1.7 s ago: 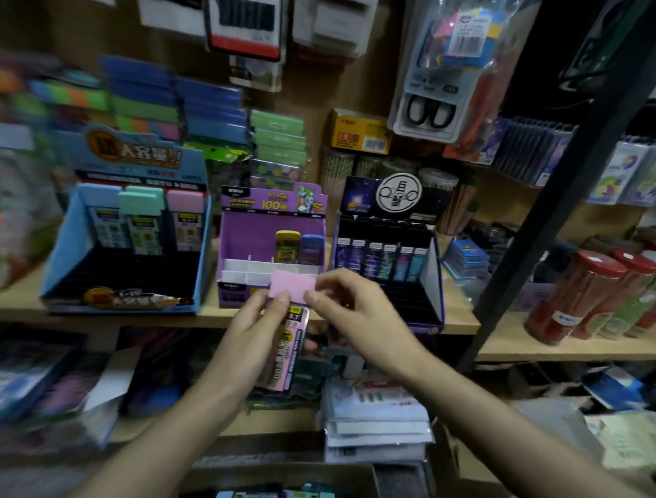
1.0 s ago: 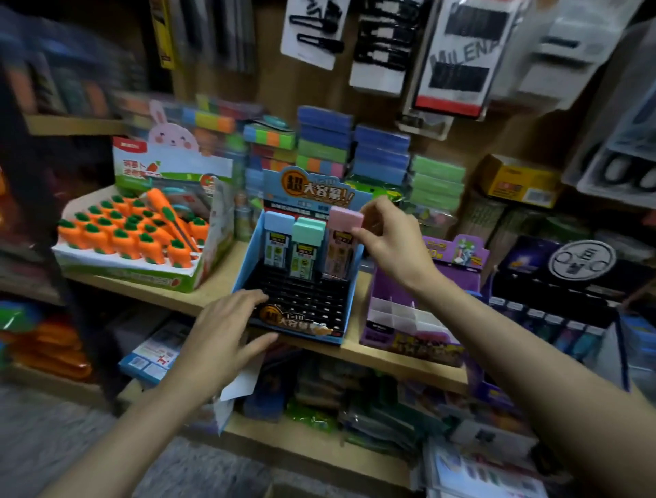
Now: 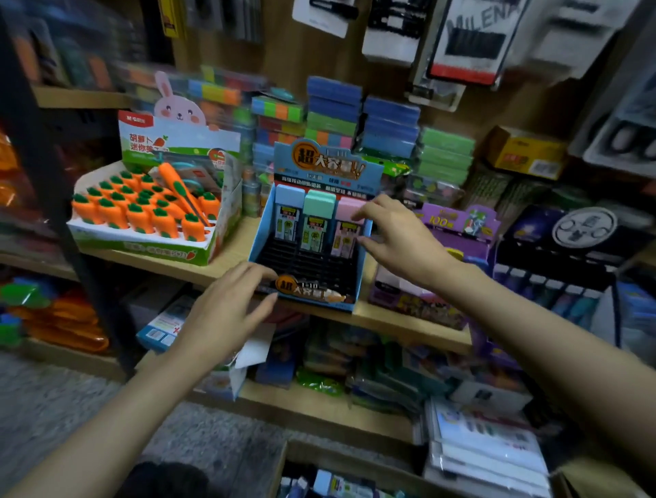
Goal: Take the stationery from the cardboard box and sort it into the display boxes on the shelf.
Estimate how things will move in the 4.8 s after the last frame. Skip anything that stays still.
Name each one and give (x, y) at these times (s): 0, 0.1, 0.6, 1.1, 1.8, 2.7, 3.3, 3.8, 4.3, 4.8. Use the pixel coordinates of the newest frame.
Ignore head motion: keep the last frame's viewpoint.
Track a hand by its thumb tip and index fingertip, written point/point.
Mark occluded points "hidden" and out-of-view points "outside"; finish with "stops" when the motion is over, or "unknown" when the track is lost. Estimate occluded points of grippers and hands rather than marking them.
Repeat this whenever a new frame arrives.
dark teal lead tube: hidden hidden hidden hidden hidden hidden hidden hidden outside (401, 480)
left hand: (275, 292)/(277, 274) (285, 329)/(286, 316) outside outside outside outside outside outside outside outside
right hand: (359, 233)/(356, 215) (366, 284)/(362, 271) outside outside outside outside outside outside outside outside

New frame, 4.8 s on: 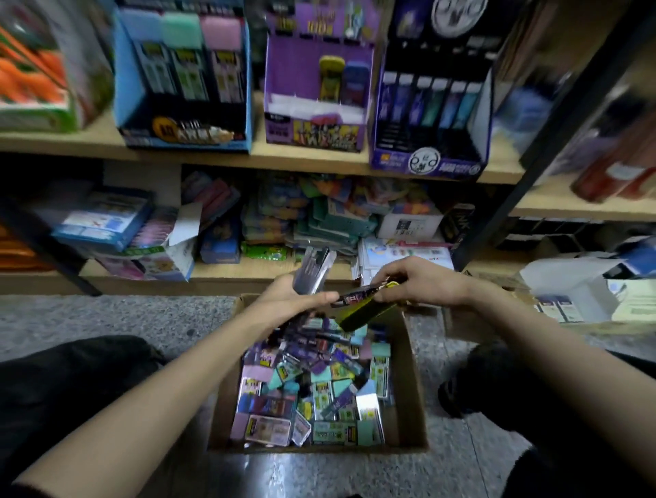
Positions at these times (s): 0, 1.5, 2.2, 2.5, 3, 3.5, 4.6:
yellow lead case: (364, 310) (342, 79) (334, 59) (327, 55) (331, 83) stops
black and red lead tube: (359, 296) (261, 109) (265, 103) (271, 102) (288, 106) (406, 51) (389, 65)
pink-purple lead tube: hidden (214, 59) (214, 54) (221, 54) (241, 64) (314, 79) (317, 86)
dark teal lead tube: (311, 277) (211, 95) (214, 90) (220, 90) (239, 98) (300, 110) (296, 116)
left hand: (339, 294)/(319, 296) (263, 110)/(253, 99) (270, 105)/(260, 93) (276, 105)/(264, 93) (291, 111)/(280, 104) (347, 110)/(332, 124) (325, 105)/(332, 129)
right hand: (373, 297)/(370, 292) (344, 60)/(349, 19) (339, 34)/(339, 17) (332, 33)/(334, 18) (328, 50)/(323, 53) (427, 37)/(435, 28) (402, 60)/(406, 70)

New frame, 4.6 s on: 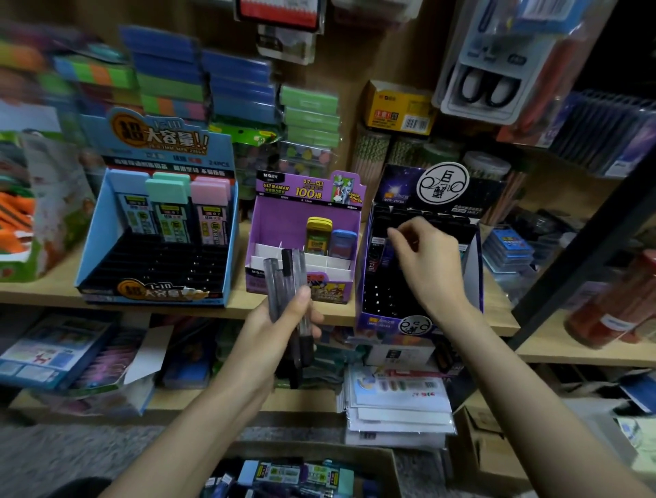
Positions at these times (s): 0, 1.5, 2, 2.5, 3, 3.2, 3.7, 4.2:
pink-purple lead tube: (298, 293) (382, 246) (393, 250) (389, 256) (396, 255) stops
blue lead tube: hidden (305, 309) (302, 309) (306, 310) (317, 317) (326, 317) (430, 236) (414, 252)
purple lead tube: hidden hidden hidden hidden hidden hidden (291, 281) (299, 316)
dark teal lead tube: (277, 293) (286, 303) (279, 303) (287, 305) (293, 295) (305, 298) (280, 284) (285, 301)
left hand: (308, 289)/(316, 300) (332, 298)/(322, 307) (311, 293)/(321, 292) (308, 290)/(321, 294) (335, 305)/(328, 281) (344, 305)/(335, 283) (299, 284)/(301, 287) (306, 283)/(312, 284)
right hand: (390, 226)/(395, 231) (398, 239)/(407, 243) (401, 238)/(405, 225) (394, 240)/(403, 232) (345, 257)/(345, 280) (334, 276)/(334, 283) (443, 208)/(442, 203) (419, 229)/(417, 227)

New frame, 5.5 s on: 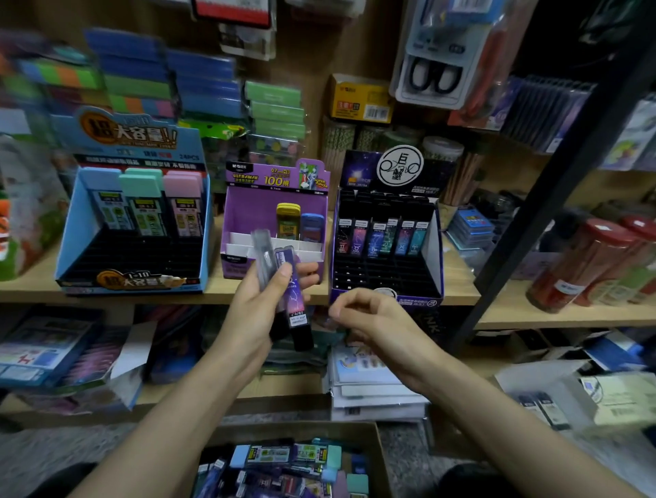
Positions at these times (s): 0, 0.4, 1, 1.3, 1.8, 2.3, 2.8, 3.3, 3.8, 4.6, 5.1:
purple lead tube: (293, 296) (323, 289) (397, 238) (405, 229) (393, 239) stops
dark teal lead tube: (266, 277) (285, 278) (322, 269) (305, 271) (309, 275) (334, 287) (312, 290) (377, 267) (416, 234) (407, 244) (407, 244)
left hand: (289, 262)/(298, 252) (305, 261)/(316, 252) (317, 257)/(338, 276) (305, 263)/(317, 258) (311, 272)/(314, 263) (333, 300)/(334, 289) (313, 272)/(315, 262) (362, 289)/(361, 260) (355, 287)/(323, 240) (312, 319)/(311, 301) outside/(239, 497)
right hand: (325, 314)/(328, 312) (344, 324)/(342, 323) (424, 210)/(424, 210) (414, 210)/(412, 205) (394, 220)/(404, 230) (344, 285)/(337, 268) (325, 307)/(321, 305) (390, 246)/(392, 234) (426, 221)/(422, 209) (420, 259)/(423, 254) outside/(345, 484)

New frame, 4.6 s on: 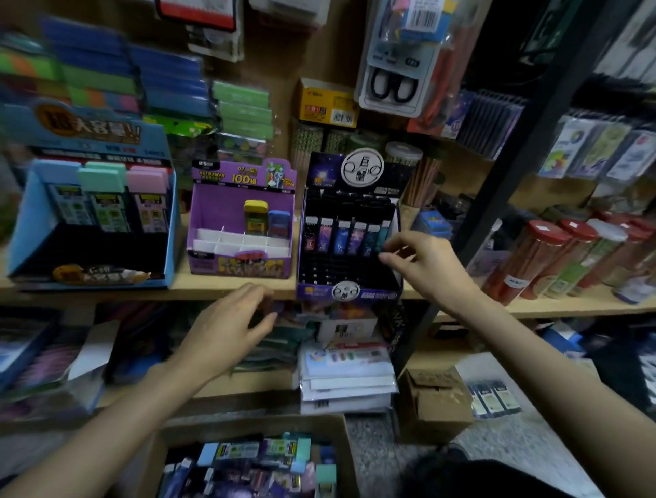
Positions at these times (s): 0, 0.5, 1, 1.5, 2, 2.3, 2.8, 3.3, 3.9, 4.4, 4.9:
green-capped lead case: (288, 449) (288, 449) (288, 449) (283, 477) (281, 470) (289, 470) (304, 469) (293, 434) (293, 356) (194, 213) (85, 194)
blue-capped lead case: hidden hidden hidden hidden hidden hidden (293, 491) (278, 486) (243, 432) (71, 284) outside
blue-capped lead case: (230, 452) (230, 452) (230, 452) (226, 488) outside outside outside (238, 497) (211, 425) (23, 297) outside
left hand: (278, 312)/(277, 294) outside/(206, 494) (236, 478)/(234, 439) outside/(236, 478) outside/(224, 463) outside/(219, 477) outside (250, 482)/(242, 457) (239, 443)/(237, 406) (69, 296)/(75, 272) outside
right hand: (380, 254)/(383, 249) (311, 486)/(312, 473) (288, 476)/(298, 439) outside/(288, 474) (285, 482)/(301, 459) (287, 489)/(301, 473) (308, 485)/(313, 464) (300, 443)/(298, 436) (306, 357)/(301, 348) (217, 197)/(209, 197) (88, 178)/(104, 179)

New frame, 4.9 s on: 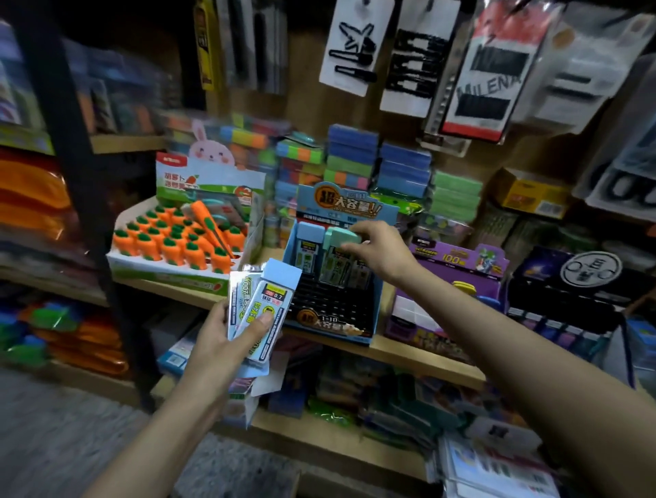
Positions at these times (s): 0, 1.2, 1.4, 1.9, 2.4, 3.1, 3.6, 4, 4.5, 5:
green-capped lead case: (337, 257) (327, 266) stops
blue-capped lead case: (266, 310) (306, 250) (305, 220) (313, 226) (303, 250) stops
blue-capped lead case: (244, 313) (266, 326) (253, 330) (245, 326) (248, 327) (255, 326) (260, 327) (265, 314) (321, 309) (323, 239)
grey translucent lead cases: hidden (285, 308) (267, 300) (258, 290) (265, 292) (271, 291) (264, 274) (266, 263) (241, 305) (238, 304)
left hand: (270, 317)/(264, 298) (277, 305)/(277, 299) (260, 313)/(260, 309) (252, 308)/(253, 303) (258, 310)/(255, 302) (264, 312)/(258, 298) (270, 312)/(257, 295) (274, 306)/(258, 290) (252, 308)/(237, 290) (248, 314)/(252, 299)
right hand: (339, 244)/(346, 245) (326, 225)/(328, 229) (317, 198)/(324, 197) (319, 203)/(324, 201) (306, 229)/(310, 221) (308, 227)/(311, 215) (307, 237)/(310, 225) (266, 350)/(268, 358) (343, 309)/(340, 308) (321, 221)/(333, 229)

